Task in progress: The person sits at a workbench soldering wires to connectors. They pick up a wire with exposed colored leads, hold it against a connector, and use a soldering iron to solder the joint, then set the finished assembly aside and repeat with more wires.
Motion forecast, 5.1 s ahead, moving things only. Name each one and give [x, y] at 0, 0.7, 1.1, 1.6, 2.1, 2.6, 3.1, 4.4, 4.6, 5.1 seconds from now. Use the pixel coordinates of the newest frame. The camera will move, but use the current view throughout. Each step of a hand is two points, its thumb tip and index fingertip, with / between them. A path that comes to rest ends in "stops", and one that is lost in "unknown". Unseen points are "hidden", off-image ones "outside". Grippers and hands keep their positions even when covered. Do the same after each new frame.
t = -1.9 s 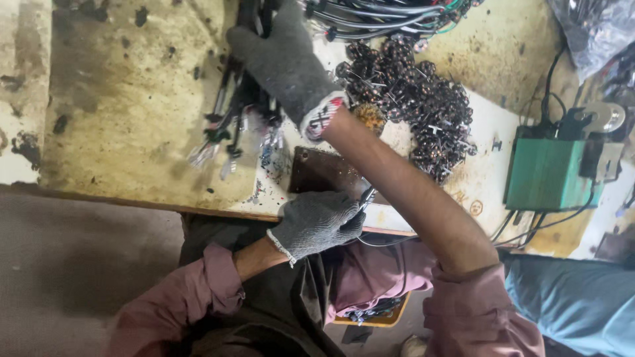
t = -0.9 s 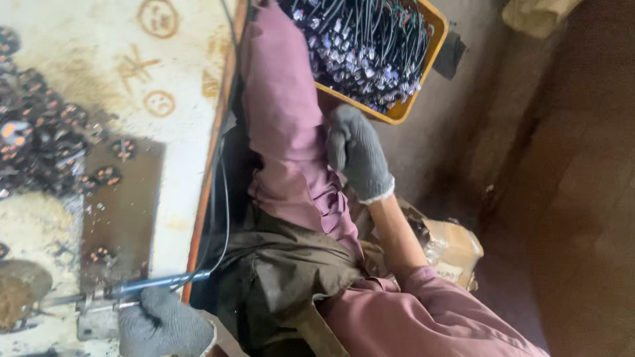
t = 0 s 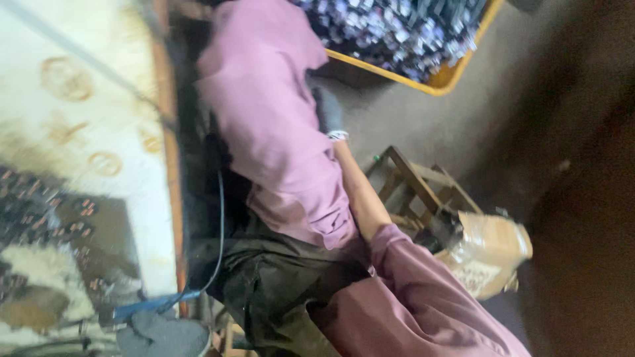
blue-handled soldering iron: [134, 310] [120, 330] [145, 280] [145, 271] [120, 322] [125, 312] [147, 285] [131, 329] [145, 326] [171, 293]
black cable with bulb and colored leads: hidden hidden hidden outside [190, 290] [175, 313] [165, 323] [165, 318] [153, 329] [160, 310]
left hand: [144, 277]/[148, 285] outside/[134, 353] outside outside [199, 311]/[200, 288] [166, 326]/[177, 301] outside/[178, 329] [166, 318]/[161, 312] [170, 324]/[161, 319] [153, 306]/[153, 297]
right hand: [309, 79]/[313, 80] outside/[149, 274] [123, 297]/[126, 259] [115, 286]/[117, 253] [101, 340]/[89, 294] [122, 334]/[111, 290] [158, 311]/[146, 280] [111, 334]/[128, 318] [147, 337]/[127, 325] [163, 300]/[133, 289]

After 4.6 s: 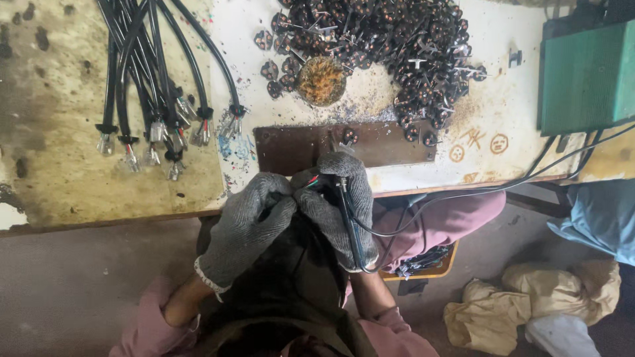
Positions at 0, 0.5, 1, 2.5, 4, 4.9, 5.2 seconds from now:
blue-handled soldering iron: [345, 203] [349, 205] [350, 213] [362, 207] [365, 203] [360, 178] [345, 184]
black cable with bulb and colored leads: [292, 192] [281, 181] [278, 195] [292, 196] [296, 191] [270, 145] [269, 154]
small round black connector: [349, 137] [349, 137] [349, 137] [349, 137] [349, 137] [339, 146] [314, 150]
left hand: [292, 203]/[289, 191] [284, 174]/[286, 169] [292, 199]/[289, 192] [305, 200]/[306, 191] [312, 193]/[306, 191] [284, 147]/[279, 141] [282, 153]/[277, 148]
right hand: [301, 196]/[311, 176] [312, 189]/[330, 167] [304, 195]/[314, 178] [321, 198]/[350, 173] [323, 194]/[353, 173] [352, 152]/[357, 133] [319, 161]/[334, 142]

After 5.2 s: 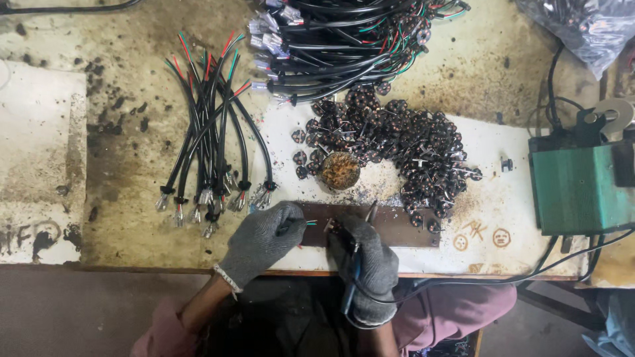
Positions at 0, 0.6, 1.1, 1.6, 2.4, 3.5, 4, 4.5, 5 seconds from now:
blue-handled soldering iron: [356, 260] [377, 300] [372, 296] [362, 298] [367, 294] [362, 294] [360, 297] [359, 300] [439, 323]
black cable with bulb and colored leads: [292, 225] [312, 238] [312, 236] [313, 239] [318, 244] [316, 246] [315, 247] [316, 249] [312, 240]
left hand: [303, 226]/[300, 221] [315, 241]/[312, 233] [318, 240]/[315, 234] [315, 241]/[313, 234] [321, 247]/[320, 233] [322, 246]/[318, 236] [319, 247]/[317, 236] [321, 250]/[318, 239] [315, 247]/[308, 243]
right hand: [335, 237]/[349, 221] [361, 279]/[358, 262] [354, 276]/[347, 258] [345, 273]/[344, 265] [345, 269]/[343, 262] [342, 273]/[344, 262] [343, 278]/[344, 266] [342, 283]/[342, 272] [405, 290]/[419, 273]

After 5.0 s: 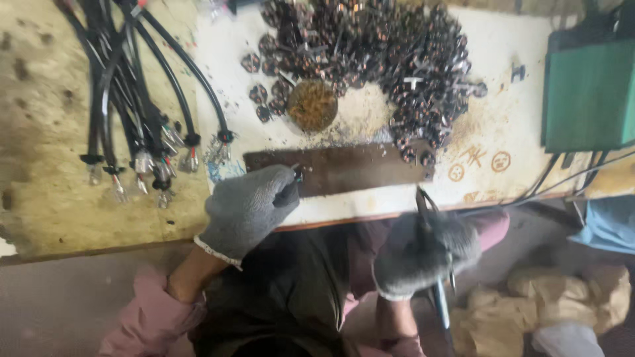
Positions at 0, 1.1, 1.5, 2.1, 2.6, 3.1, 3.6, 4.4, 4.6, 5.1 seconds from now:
blue-handled soldering iron: [433, 258] [369, 212] [325, 205] [342, 223] [344, 221] [343, 220] [345, 221] [349, 214] [353, 213] [369, 214]
black cable with bulb and colored leads: [289, 184] [297, 197] [303, 198] [277, 190] [281, 200] [279, 207] [279, 209] [288, 203] [293, 199] [252, 143]
small round black connector: [299, 172] [308, 187] [298, 179] [284, 167] [284, 185] [279, 179] [279, 181] [287, 180] [293, 174] [242, 107]
left hand: [293, 191]/[284, 188] [303, 205]/[298, 197] [309, 205]/[291, 192] [279, 199]/[266, 175] [287, 210]/[287, 194] [281, 218]/[282, 208] [284, 213]/[281, 202] [300, 208]/[301, 200] [303, 203]/[306, 195] [270, 141]/[261, 136]
right hand: [396, 228]/[411, 208] [345, 184]/[346, 176] [315, 191]/[321, 173] [299, 203]/[310, 186] [303, 205]/[320, 184] [300, 210]/[317, 192] [306, 208]/[325, 185] [316, 201]/[342, 186] [318, 203]/[349, 186] [339, 190]/[358, 186]

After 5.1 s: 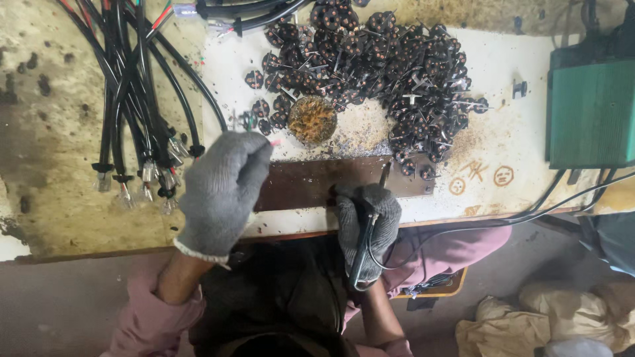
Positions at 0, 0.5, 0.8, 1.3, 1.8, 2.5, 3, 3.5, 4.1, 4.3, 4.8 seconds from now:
blue-handled soldering iron: [369, 226] [361, 226] [361, 225] [340, 229] [343, 226] [343, 223] [342, 253] [350, 244] [349, 244] [348, 240] [352, 231]
black cable with bulb and colored leads: [254, 155] [265, 130] [271, 128] [269, 208] [295, 207] [295, 205] [295, 202] [297, 202] [296, 199] stops
small round black connector: [245, 121] [265, 100] [273, 136] [285, 187] [306, 197] [309, 197] [306, 192] stops
left hand: [272, 153]/[263, 148] [282, 128]/[273, 117] [283, 126]/[274, 120] [290, 210]/[289, 199] [301, 214]/[302, 205] [297, 201]/[294, 193] [301, 203]/[296, 195] [299, 201]/[294, 194] [300, 199]/[294, 193] [300, 198]/[294, 190] [297, 196]/[294, 185]
right hand: [340, 201]/[359, 197] [333, 200]/[345, 196] [336, 198]/[350, 191] [312, 209]/[325, 197] [315, 205]/[325, 188] [315, 217]/[331, 192] [327, 232]/[325, 224] [333, 224]/[329, 217] [329, 225]/[328, 218] [330, 220]/[332, 211] [335, 208]/[344, 197]

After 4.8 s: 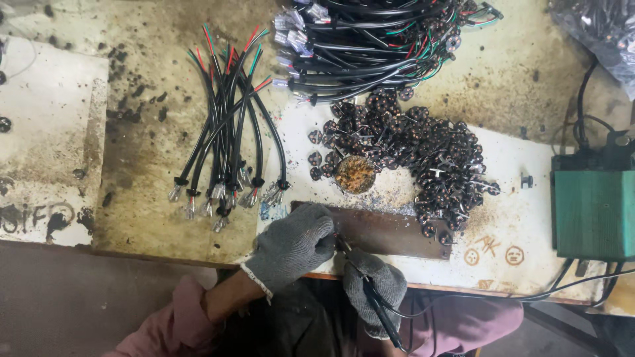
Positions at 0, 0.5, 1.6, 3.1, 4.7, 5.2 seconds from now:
blue-handled soldering iron: [369, 288] [416, 309] [418, 249] [415, 301] [388, 262] [387, 264]
black cable with bulb and colored leads: [325, 241] [310, 241] [317, 238] [329, 250] hidden hidden
small round black connector: hidden hidden hidden [364, 231] [364, 221] [368, 218]
left hand: [328, 242]/[328, 232] [317, 240]/[314, 232] [319, 234]/[317, 229] [332, 250]/[332, 241] [97, 148]/outside [235, 139]/[223, 109]
right hand: [356, 263]/[365, 254] [398, 290]/[405, 277] [403, 220]/[423, 206] [414, 268]/[410, 268] [492, 270]/[502, 243] [494, 268]/[501, 242]

